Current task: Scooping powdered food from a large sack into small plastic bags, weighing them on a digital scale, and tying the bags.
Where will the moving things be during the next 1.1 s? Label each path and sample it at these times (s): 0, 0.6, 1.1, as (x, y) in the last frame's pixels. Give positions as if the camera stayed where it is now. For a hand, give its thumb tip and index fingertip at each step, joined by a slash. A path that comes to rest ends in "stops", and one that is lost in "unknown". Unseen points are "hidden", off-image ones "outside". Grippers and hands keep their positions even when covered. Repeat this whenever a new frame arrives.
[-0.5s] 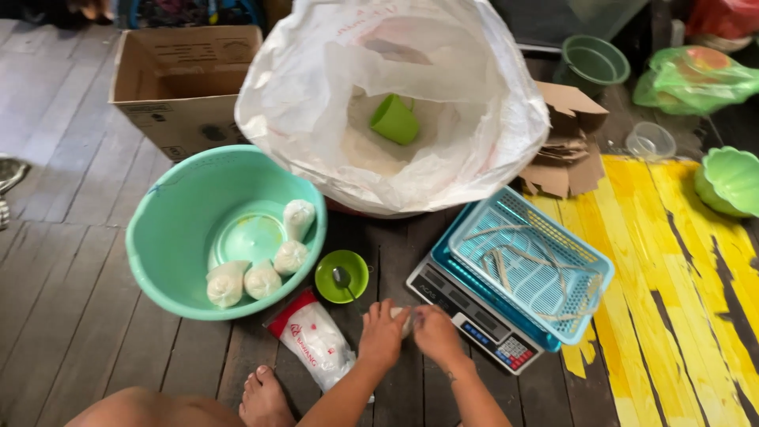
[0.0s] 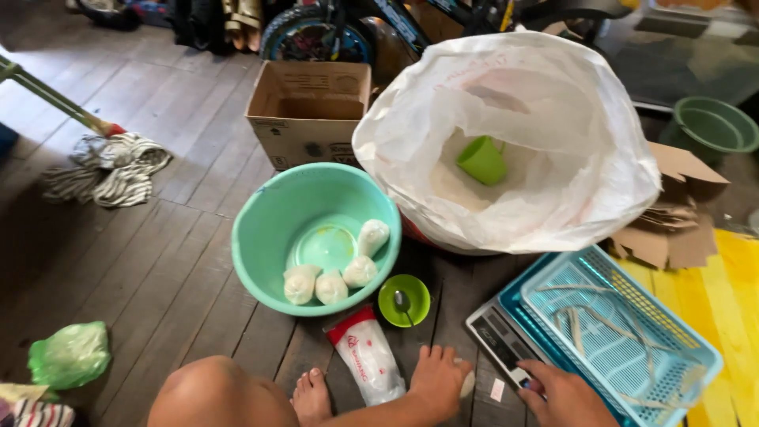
small plastic bag of white powder: (464, 380) (325, 223) (350, 241)
left hand: (455, 398)/(465, 367) (339, 220)/(313, 219) (362, 238)/(336, 235)
right hand: (523, 396)/(518, 368) (523, 407)/(524, 372) (503, 393)/(513, 364)

